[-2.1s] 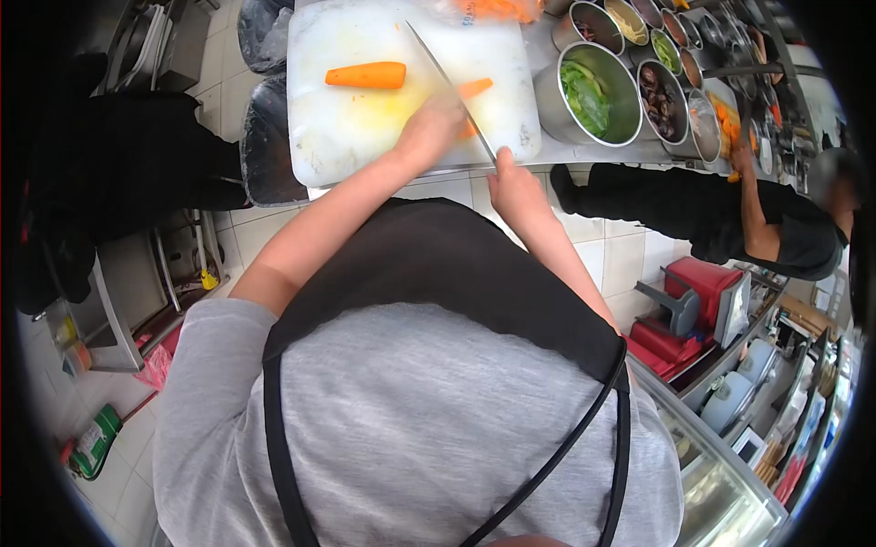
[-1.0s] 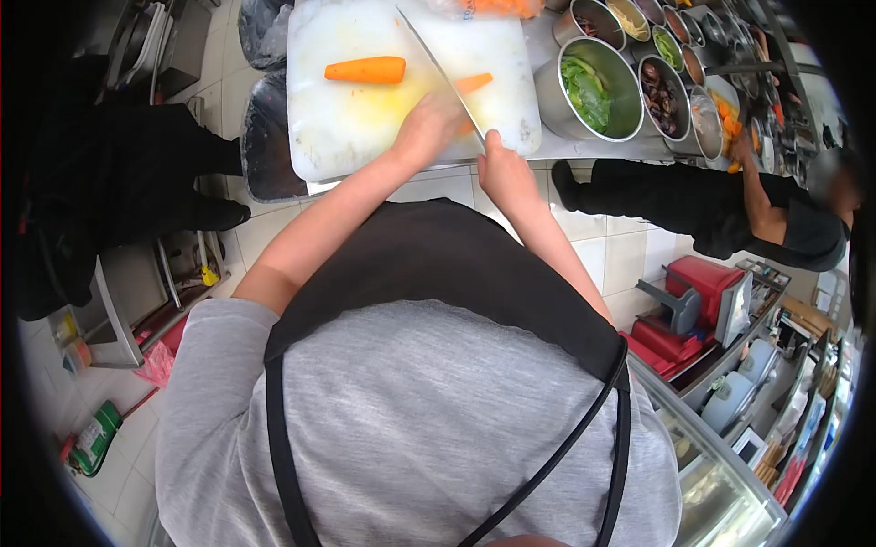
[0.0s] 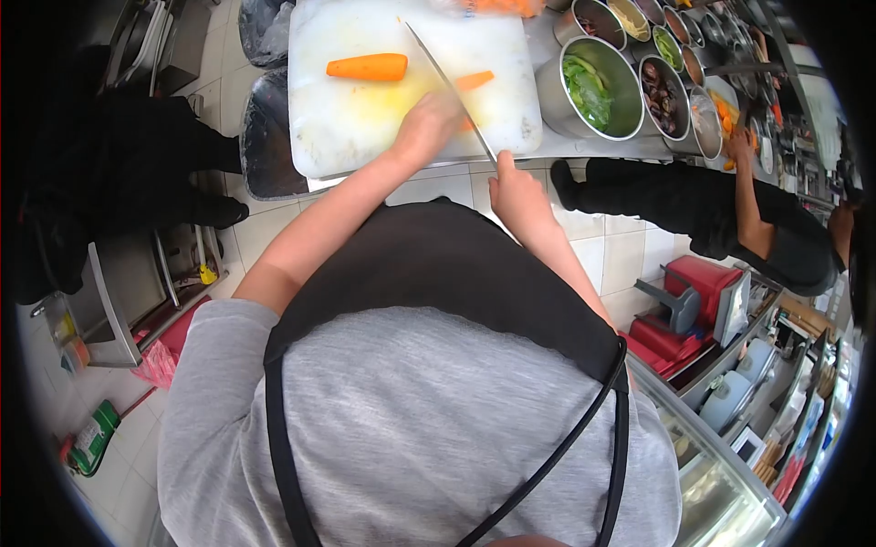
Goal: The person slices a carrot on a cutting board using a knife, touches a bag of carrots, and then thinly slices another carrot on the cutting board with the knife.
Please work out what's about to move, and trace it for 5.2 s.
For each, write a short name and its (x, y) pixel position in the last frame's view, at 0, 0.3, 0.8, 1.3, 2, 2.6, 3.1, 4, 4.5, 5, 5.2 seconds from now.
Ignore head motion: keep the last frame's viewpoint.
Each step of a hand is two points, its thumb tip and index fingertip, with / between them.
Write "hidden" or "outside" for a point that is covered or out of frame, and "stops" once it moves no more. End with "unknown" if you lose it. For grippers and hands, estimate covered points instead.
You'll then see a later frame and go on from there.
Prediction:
long knife with yellow handle: (465, 109) (456, 92) (459, 101) (454, 92) (457, 99) (446, 87) (441, 81) (448, 85) (487, 77) (532, 61) (562, 33)
bunch of carrot strips: (464, 122) (462, 117) (461, 112) (460, 106) (461, 103) (458, 99) (458, 100) (461, 114) (466, 100) (447, 59) outside
left hand: (457, 116)/(457, 109) (456, 112)/(457, 107) (449, 110)/(457, 101) (450, 108)/(452, 102) (450, 108)/(452, 103) (451, 109)/(450, 105) (453, 108)/(451, 105) (446, 108)/(447, 103) (453, 105)/(458, 101) (449, 66)/(444, 61) outside
right hand: (489, 171)/(502, 161) (489, 153)/(492, 145) (487, 168)/(498, 158) (482, 160)/(493, 152) (483, 156)/(494, 145) (477, 146)/(487, 137) (478, 139)/(481, 129) (486, 128)/(487, 120) (520, 148)/(529, 140) (543, 139)/(562, 132) (567, 121)/(587, 115)

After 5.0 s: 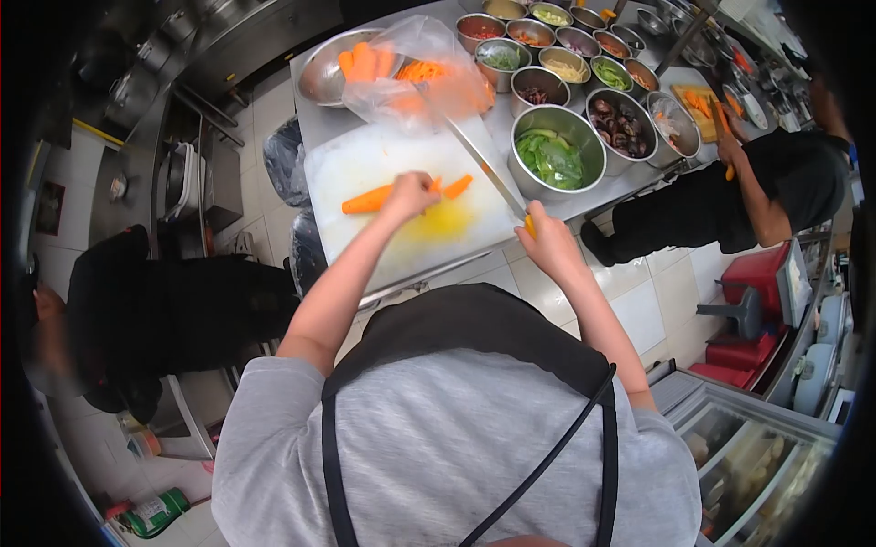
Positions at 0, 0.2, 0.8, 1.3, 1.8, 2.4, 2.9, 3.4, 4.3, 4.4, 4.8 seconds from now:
long knife with yellow handle: (486, 167) (496, 132) (454, 86) (419, 94) (496, 118) (492, 208) (481, 206) (470, 194) (472, 202) (465, 192) (464, 192)
bunch of carrot strips: (433, 186) (369, 54) hidden hidden hidden hidden hidden hidden hidden hidden hidden
left hand: (435, 191)/(431, 189) (386, 65)/(379, 66) (406, 53)/(368, 27) (429, 60)/(409, 31) (423, 124)/(420, 122) (456, 205)/(459, 194) (459, 197)/(462, 190) stops
right hand: (518, 227)/(532, 214) (530, 204)/(544, 191) (471, 111)/(482, 95) (449, 103)/(441, 84) (512, 169)/(526, 163) (517, 261)/(529, 253) (509, 263)/(520, 251) (496, 239)/(506, 228) (499, 254)/(509, 242) (495, 241)/(500, 232) (494, 237)/(499, 228)

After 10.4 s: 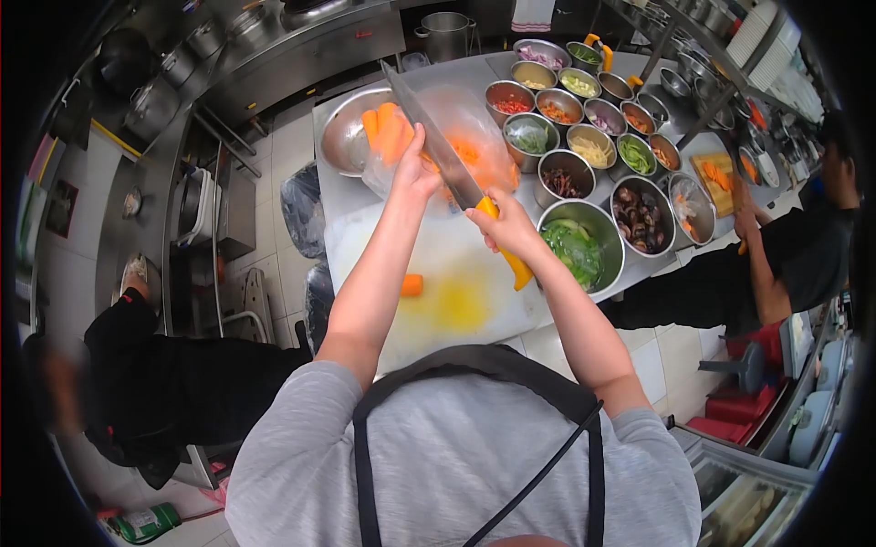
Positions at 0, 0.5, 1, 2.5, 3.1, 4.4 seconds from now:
long knife with yellow handle: (456, 174) (503, 140) (494, 148) (473, 324) stops
large peeled carrot: (409, 284) (409, 284) (409, 284) (437, 309) stops
clear plastic bag of cut carrots: (449, 144) (444, 152) (441, 151) (392, 195) stops
left hand: (418, 118)/(436, 120) (430, 121)/(417, 131) (439, 127)/(436, 127) (441, 322)/(446, 307) (446, 324)/(454, 314) (443, 322)/(453, 312)
right hand: (467, 210)/(470, 197) (506, 174)/(516, 164) (492, 174)/(502, 170) (507, 373)/(512, 356) (514, 375)/(516, 361) (519, 378)/(514, 361)

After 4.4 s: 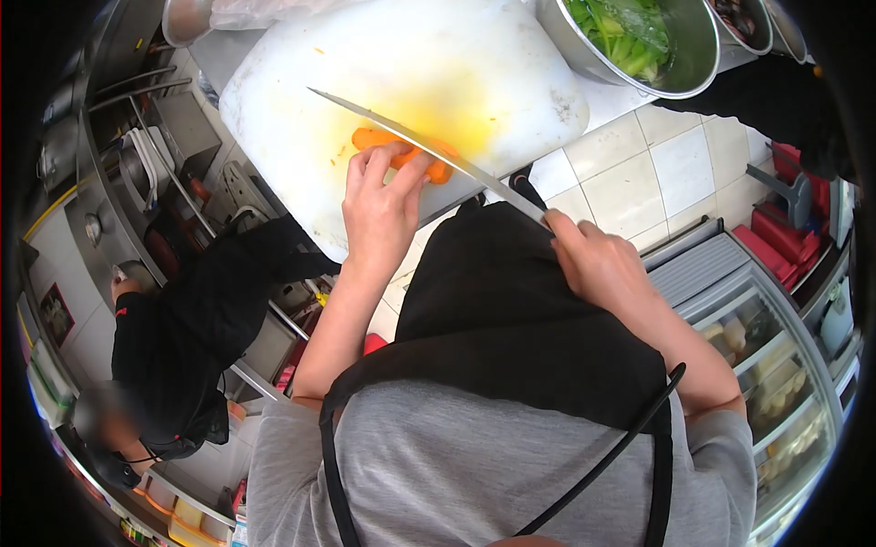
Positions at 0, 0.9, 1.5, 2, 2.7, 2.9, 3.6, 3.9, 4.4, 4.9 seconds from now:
large peeled carrot: (404, 152) (401, 154) (399, 155) (400, 159) (400, 161) (404, 161) (397, 160) (402, 166) (424, 178) (406, 172)
left hand: (418, 174)/(428, 156) (417, 173)/(424, 156) (419, 171)/(421, 157) (418, 175)/(421, 162) (420, 173)/(420, 159) (420, 172)/(420, 160) (419, 172)/(418, 161) (417, 172)/(414, 160) (389, 150)/(425, 127) (418, 174)/(416, 163)
right hand: (567, 245)/(556, 218) (557, 230)/(550, 210) (560, 245)/(551, 226) (573, 256)/(565, 236) (541, 227)/(537, 211) (544, 228)/(548, 214) (556, 255)/(551, 240) (534, 225)/(538, 211) (539, 232)/(543, 221) (543, 237)/(548, 225)

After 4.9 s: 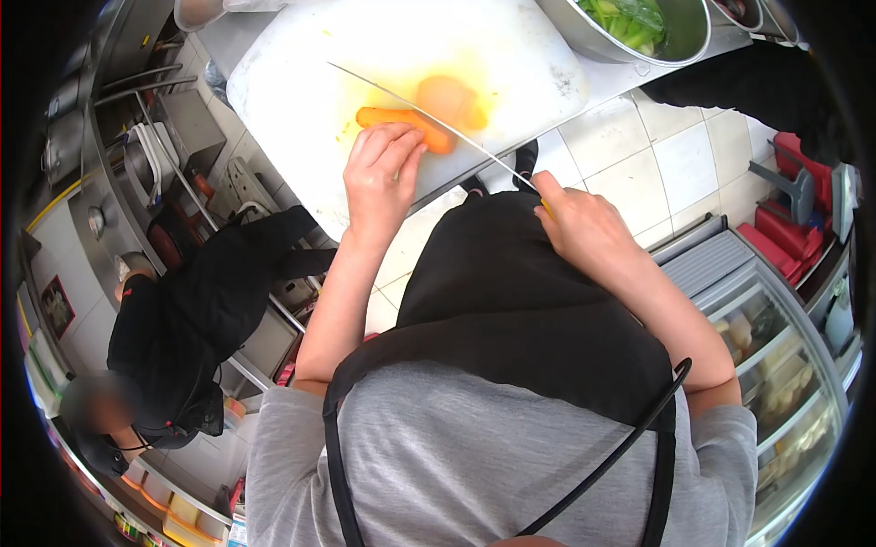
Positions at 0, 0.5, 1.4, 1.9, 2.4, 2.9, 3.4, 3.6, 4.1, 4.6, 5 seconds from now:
long knife with yellow handle: (463, 137) (473, 158) (459, 134) (462, 142) (466, 150) (470, 166) (454, 142) (453, 131) (459, 142) (471, 161) (471, 170)
large peeled carrot: (408, 126) (402, 125) (406, 126) (426, 135) (403, 124) (397, 124) (400, 125) (406, 128) (418, 138) (398, 129) (396, 129)
left hand: (420, 141)/(419, 129) (417, 141)/(417, 129) (421, 140)/(418, 129) (393, 116)/(425, 93) (417, 141)/(417, 130) (411, 142)/(411, 131) (417, 142)/(415, 131) (417, 141)/(415, 132) (383, 125)/(411, 97) (416, 143)/(414, 135) (408, 147)/(412, 139)
right hand: (546, 205)/(551, 192) (582, 252)/(576, 232) (543, 202)/(548, 189) (543, 206)/(550, 195) (556, 223)/(560, 211) (576, 257)/(573, 241) (544, 211)/(543, 200) (538, 199)/(542, 185) (538, 207)/(547, 196) (562, 238)/(565, 230) (571, 252)/(570, 247)

